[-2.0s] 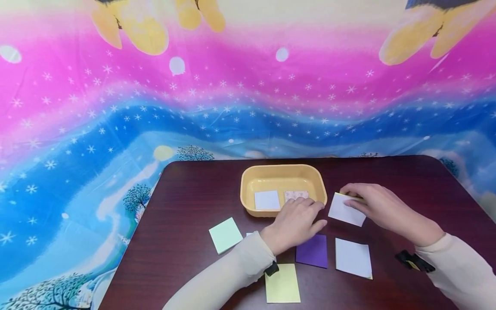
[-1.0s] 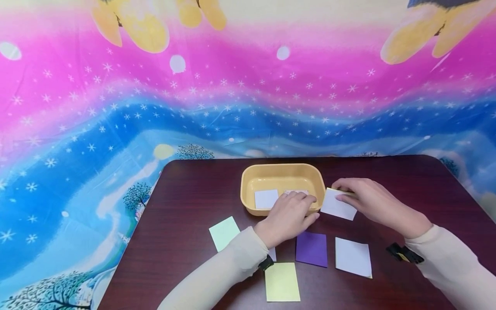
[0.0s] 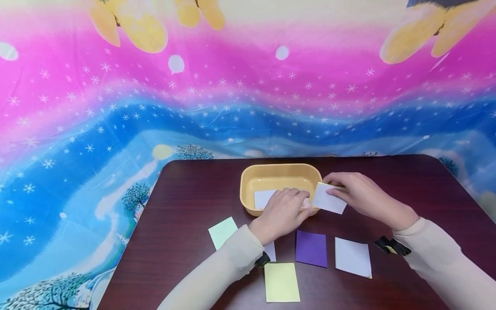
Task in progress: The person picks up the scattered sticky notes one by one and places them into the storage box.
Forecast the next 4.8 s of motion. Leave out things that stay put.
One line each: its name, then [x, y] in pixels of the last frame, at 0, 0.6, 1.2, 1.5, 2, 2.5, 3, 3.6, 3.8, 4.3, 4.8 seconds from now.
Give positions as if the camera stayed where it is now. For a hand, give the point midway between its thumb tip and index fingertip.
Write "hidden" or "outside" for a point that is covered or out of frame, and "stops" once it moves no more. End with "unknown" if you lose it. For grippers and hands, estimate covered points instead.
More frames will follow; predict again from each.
white sticky note pad: [330, 198] [323, 195] [317, 193] [314, 191] [310, 189] [307, 190] [303, 191] [300, 191] [298, 192] [295, 194] [293, 196]
left hand: [315, 204] [309, 200] [305, 198] [301, 197] [295, 194] [291, 192] [287, 191] [284, 190] [283, 190] [281, 190] [278, 190]
right hand: [328, 189] [322, 186] [317, 184] [313, 182] [309, 180] [305, 181] [301, 183] [297, 183] [296, 184] [290, 186] [288, 189]

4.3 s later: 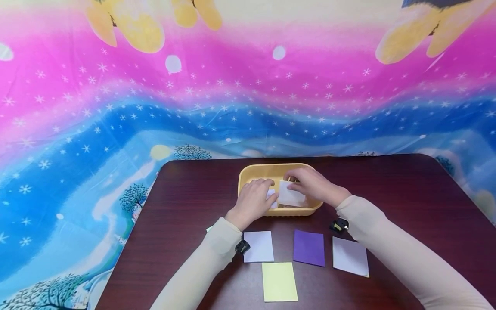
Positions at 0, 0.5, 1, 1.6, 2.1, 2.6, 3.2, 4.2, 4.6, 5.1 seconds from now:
right hand: [288, 186] [285, 189] [284, 191] [281, 192] [281, 190] [280, 189] [279, 190] [279, 193] [280, 194] [281, 198]

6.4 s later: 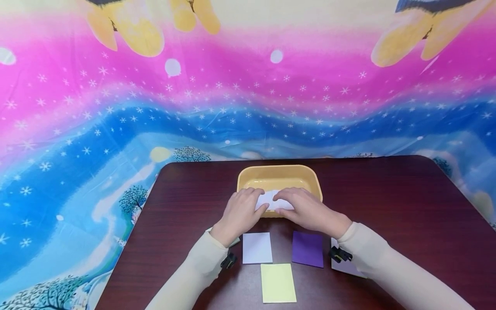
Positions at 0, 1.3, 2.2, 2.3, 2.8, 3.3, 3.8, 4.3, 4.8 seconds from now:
left hand: [269, 199] [263, 206] [261, 211] [261, 211] [259, 211] [255, 212] [249, 212] [245, 213] [241, 217]
right hand: [277, 206] [275, 215] [272, 222] [272, 222] [271, 225] [269, 228] [266, 231] [264, 236] [263, 241]

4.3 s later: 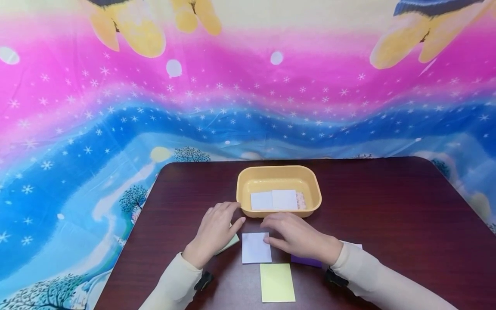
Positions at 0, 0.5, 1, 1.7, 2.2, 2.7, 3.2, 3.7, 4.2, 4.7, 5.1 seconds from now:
left hand: [244, 213] [241, 217] [235, 220] [231, 223] [229, 224] [227, 226] [227, 231] stops
right hand: [264, 236] [263, 241] [262, 241] [258, 242] [256, 241] [252, 242] [250, 242] stops

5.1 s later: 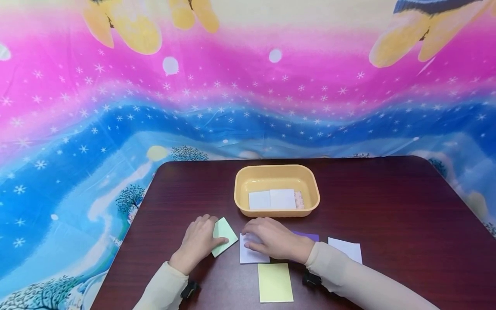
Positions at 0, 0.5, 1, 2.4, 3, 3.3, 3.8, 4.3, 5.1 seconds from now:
light green sticky note pad: [222, 236] [222, 235] [222, 233] [219, 228] [219, 224] [219, 221] [219, 217] [220, 212] [222, 206]
left hand: [224, 233] [223, 226] [222, 223] [221, 222] [222, 218] [222, 216] [222, 213] [223, 208] [225, 201]
right hand: [246, 240] [246, 238] [247, 236] [243, 231] [243, 227] [244, 225] [244, 224] [245, 222] [248, 218]

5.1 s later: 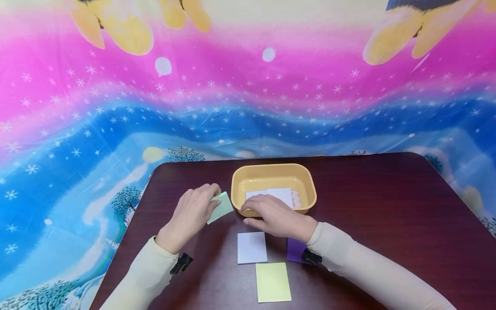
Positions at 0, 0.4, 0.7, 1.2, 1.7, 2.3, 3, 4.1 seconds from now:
light green sticky note pad: [218, 208] [220, 205] [222, 202] [226, 200] [231, 196] [236, 194] [239, 192] [246, 190]
left hand: [221, 202] [222, 199] [225, 197] [230, 193] [234, 190] [239, 188] [242, 186] [250, 184]
right hand: [245, 219] [246, 216] [248, 214] [251, 212] [253, 208] [258, 202] [262, 198] [265, 195]

